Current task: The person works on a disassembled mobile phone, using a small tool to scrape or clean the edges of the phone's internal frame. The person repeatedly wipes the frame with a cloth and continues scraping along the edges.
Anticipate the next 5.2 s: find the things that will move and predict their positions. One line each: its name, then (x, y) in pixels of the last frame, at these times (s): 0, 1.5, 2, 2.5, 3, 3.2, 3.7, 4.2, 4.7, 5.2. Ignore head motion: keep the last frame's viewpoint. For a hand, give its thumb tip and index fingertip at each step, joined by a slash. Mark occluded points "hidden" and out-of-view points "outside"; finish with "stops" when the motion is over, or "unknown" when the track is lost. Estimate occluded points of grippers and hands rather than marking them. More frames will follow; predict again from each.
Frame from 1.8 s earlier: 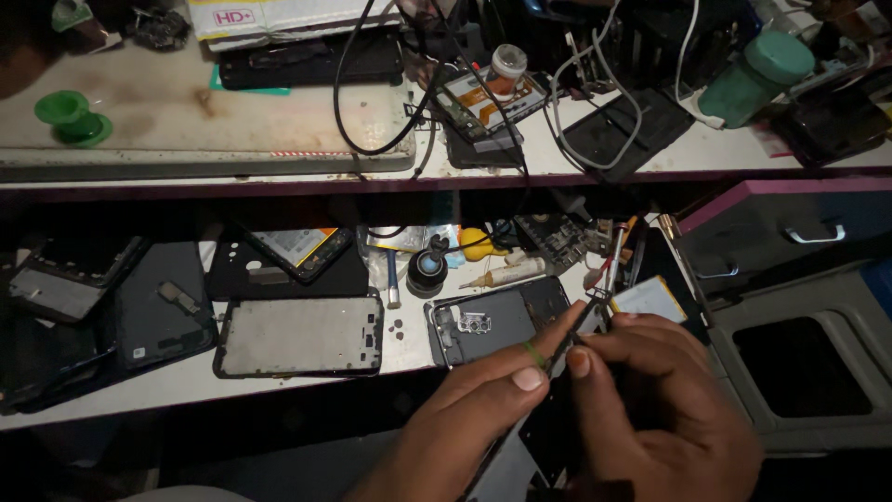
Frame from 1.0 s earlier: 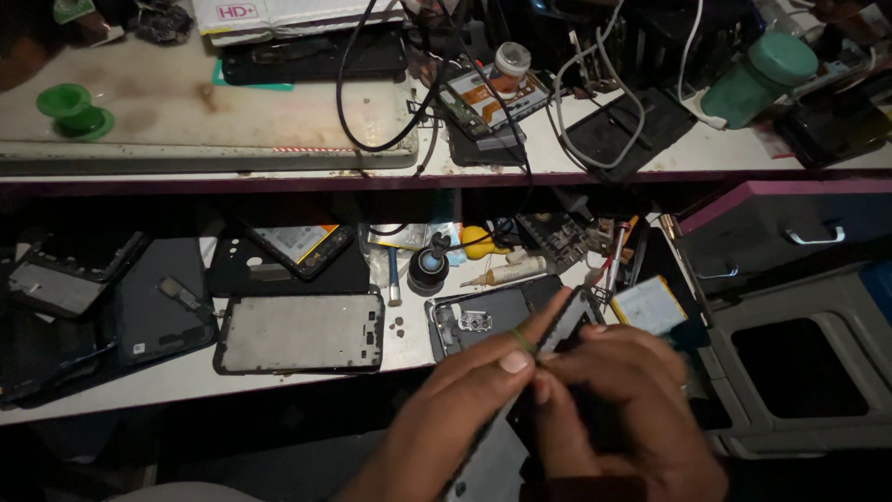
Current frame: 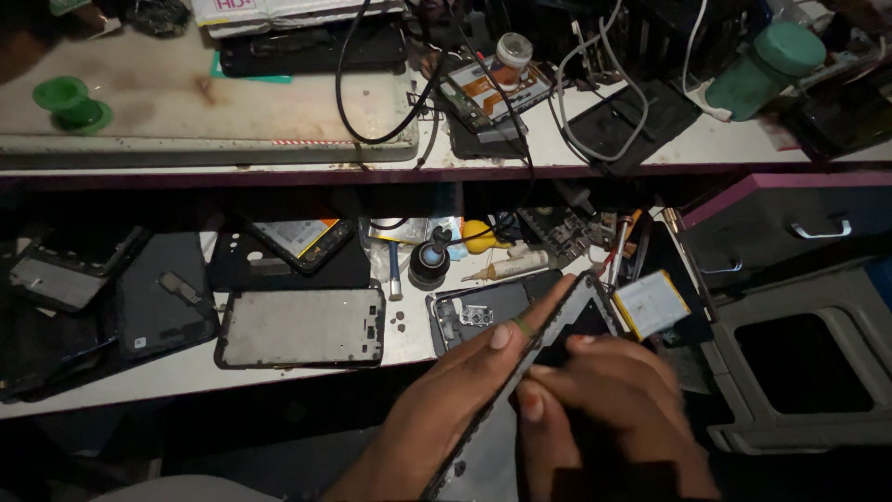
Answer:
left hand: (505, 324)/(561, 300) (490, 424)/(497, 329) (489, 374)/(521, 307) (482, 436)/(501, 331) (518, 401)/(519, 319) (505, 383)/(534, 320) (500, 346)/(552, 315) (495, 330)/(563, 317) (495, 336)/(567, 315) (498, 348)/(555, 322)
right hand: (525, 387)/(544, 380) (448, 448)/(458, 432) (482, 462)/(482, 452) (459, 414)/(478, 412) (519, 435)/(528, 436) (500, 426)/(515, 399) (520, 430)/(533, 418) (497, 434)/(518, 430) (501, 443)/(514, 407) (509, 414)/(515, 407)

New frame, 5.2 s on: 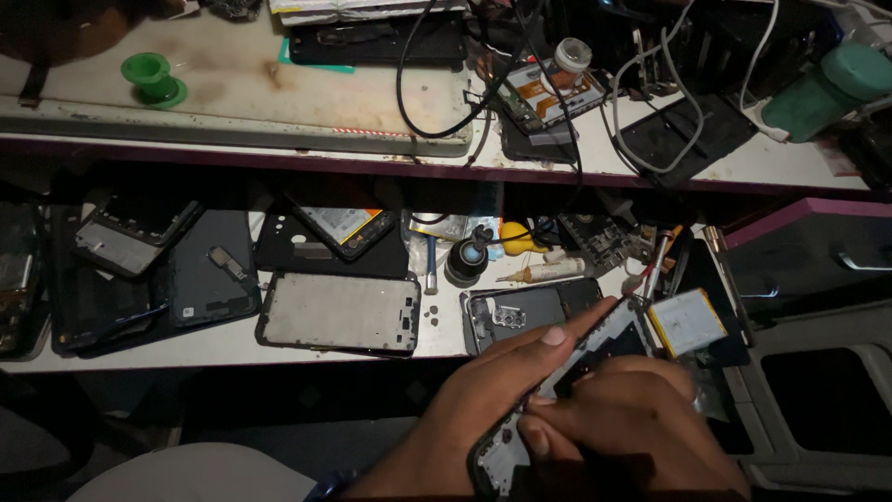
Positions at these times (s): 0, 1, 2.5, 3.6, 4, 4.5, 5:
phone internal frame with black pad: (562, 389) (564, 386) (564, 383) (618, 414) (614, 428) (619, 422) (601, 419)
small thin scraping tool: hidden hidden hidden (658, 342) (684, 329) (688, 330) hidden
left hand: (545, 346)/(599, 327) (544, 348)/(601, 327) (547, 317)/(601, 305) (604, 366)/(655, 332) (597, 353)/(643, 335) (594, 348)/(641, 334) (586, 352)/(631, 334)
right hand: (537, 416)/(544, 409) (551, 419)/(559, 428) (554, 420)/(568, 441) (659, 357)/(681, 343) (685, 345)/(708, 340) (692, 358)/(711, 346) (649, 362)/(663, 352)

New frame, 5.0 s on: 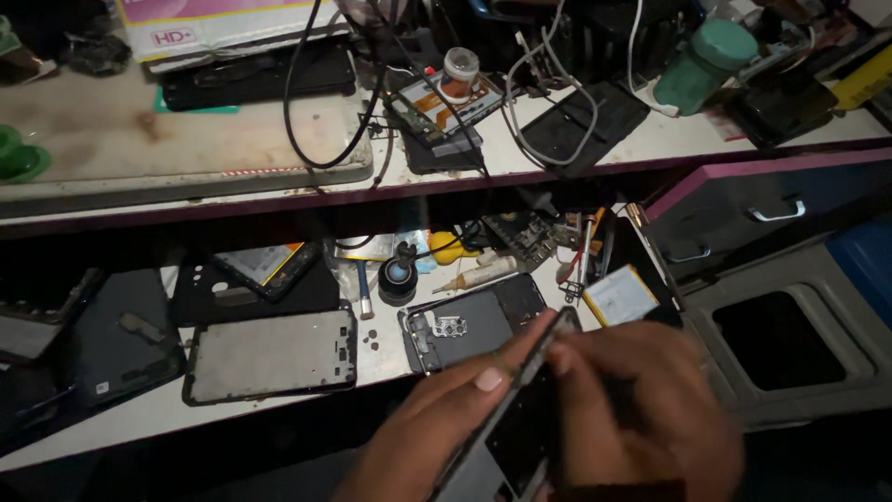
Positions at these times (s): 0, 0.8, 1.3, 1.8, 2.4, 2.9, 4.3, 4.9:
phone internal frame with black pad: (516, 425) (486, 421) (513, 421) (517, 428) (523, 428) (499, 423) (483, 424) (476, 413)
small thin scraping tool: hidden hidden (591, 324) (585, 318) (558, 335) (535, 351) (510, 366) (484, 377)
left hand: (488, 364)/(538, 334) (445, 335)/(536, 317) (472, 362)/(539, 333) (482, 373)/(548, 341) (491, 386)/(552, 347) (477, 376)/(534, 339) (474, 363)/(531, 334) (467, 368)/(510, 341)
right hand: (553, 361)/(563, 349) (613, 347)/(637, 329) (598, 338)/(613, 324) (594, 333)/(609, 318) (583, 333)/(595, 329) (538, 359)/(551, 350) (521, 379)/(532, 365) (489, 367)/(500, 363)

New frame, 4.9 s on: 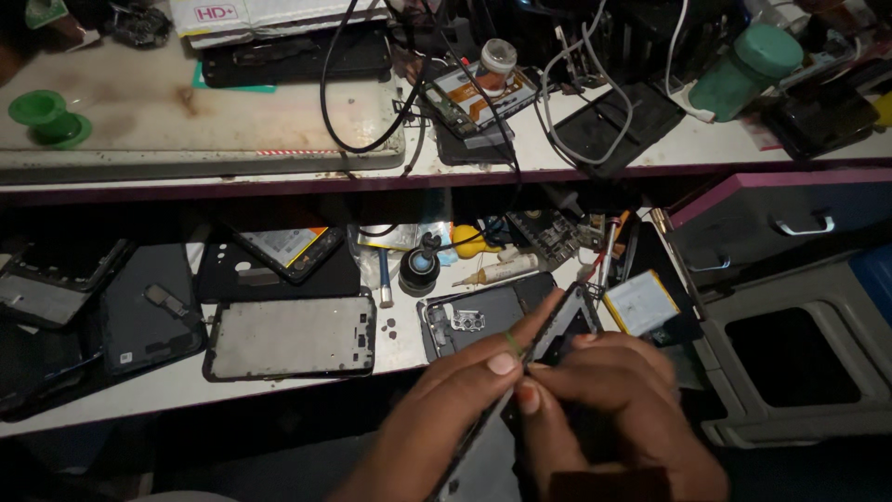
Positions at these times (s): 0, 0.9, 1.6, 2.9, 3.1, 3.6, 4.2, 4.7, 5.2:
small thin scraping tool: (524, 370) (540, 362) (524, 375) (506, 393) (517, 385) (546, 367) (542, 370) (542, 375) (530, 385)
left hand: (505, 359)/(545, 335) (512, 345)/(560, 315) (512, 351)/(555, 312) (505, 342)/(562, 314) (515, 345)/(565, 314) (523, 354)/(569, 358) (515, 348)/(557, 321) (519, 348)/(565, 314) (519, 353)/(561, 310)
right hand: (529, 360)/(543, 356) (544, 375)/(559, 375) (528, 385)/(544, 380) (510, 397)/(528, 395) (523, 386)/(541, 384) (544, 363)/(560, 363) (551, 370)/(565, 376) (540, 377)/(562, 373) (530, 388)/(549, 388)

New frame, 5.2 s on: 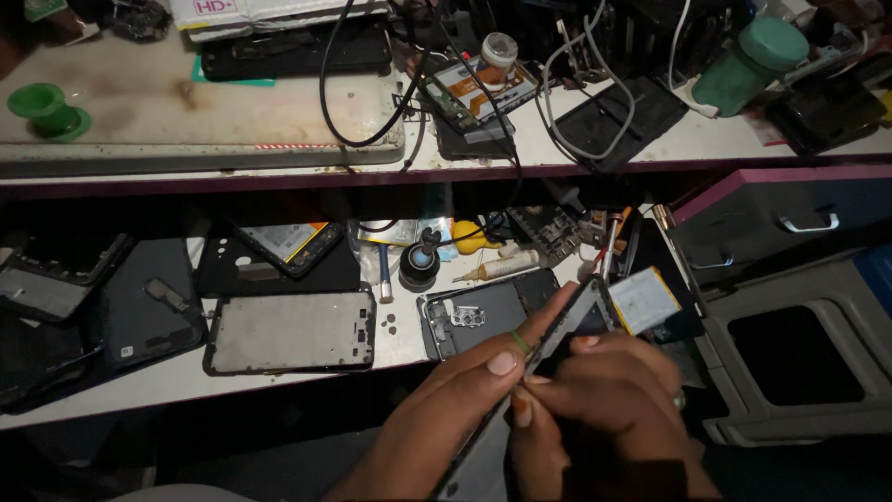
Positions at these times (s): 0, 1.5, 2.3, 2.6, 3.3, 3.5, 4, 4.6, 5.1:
phone internal frame with black pad: (513, 396) (514, 397) (517, 395) (521, 395) (531, 393) (527, 394) (518, 390) (483, 368) (544, 412)
small thin scraping tool: (523, 382) (528, 377) (531, 374) (534, 371) (549, 363) (546, 364) hidden hidden hidden
left hand: (512, 349)/(557, 306) (510, 346)/(554, 307) (509, 347)/(562, 337) (514, 348)/(573, 330) (514, 347)/(570, 357) (511, 346)/(569, 359) (507, 353)/(556, 306) (454, 314)/(483, 264) (534, 495)/(572, 415)
right hand: (523, 385)/(542, 385) (526, 367)/(549, 371) (532, 377)/(551, 380) (537, 375)/(552, 376) (559, 382)/(573, 378) (554, 373)/(570, 368) (528, 373)/(547, 376) (634, 326)/(630, 322) (669, 311)/(670, 296)

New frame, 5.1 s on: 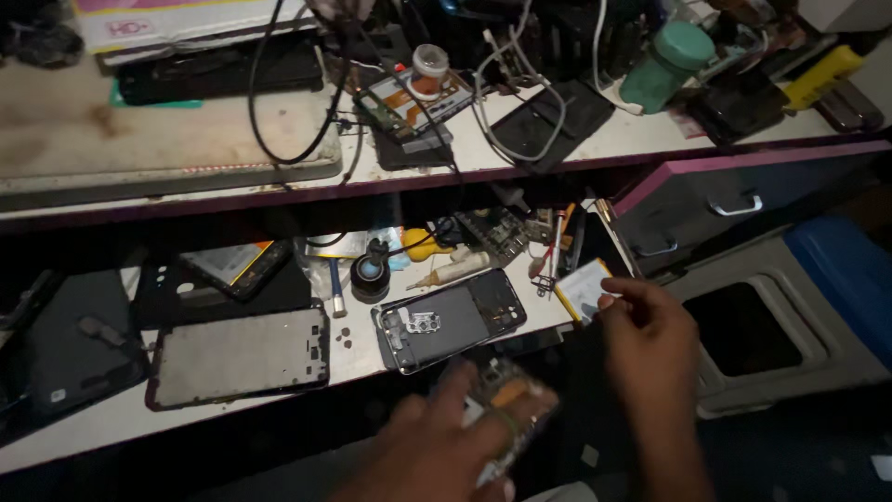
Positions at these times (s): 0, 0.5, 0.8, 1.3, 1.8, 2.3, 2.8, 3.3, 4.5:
phone internal frame with black pad: (499, 416) (451, 399) (479, 432) (468, 400) (458, 397) (431, 323) (588, 382) (594, 378) (494, 408)
left hand: (495, 499)/(527, 415) (391, 346)/(446, 309) (396, 371)/(404, 329) (358, 343)/(401, 318) (347, 351)/(387, 310) (327, 324)/(399, 225) (278, 452)/(505, 385) (413, 346)/(464, 366) (398, 350)/(518, 327)
right hand: (609, 303)/(610, 288) (618, 290)/(607, 276) (597, 291)/(595, 277) (600, 290)/(607, 294) (597, 300)/(593, 291) (575, 382)/(510, 354) (676, 317)/(635, 292) (734, 308)/(686, 292) (608, 341)/(594, 306)

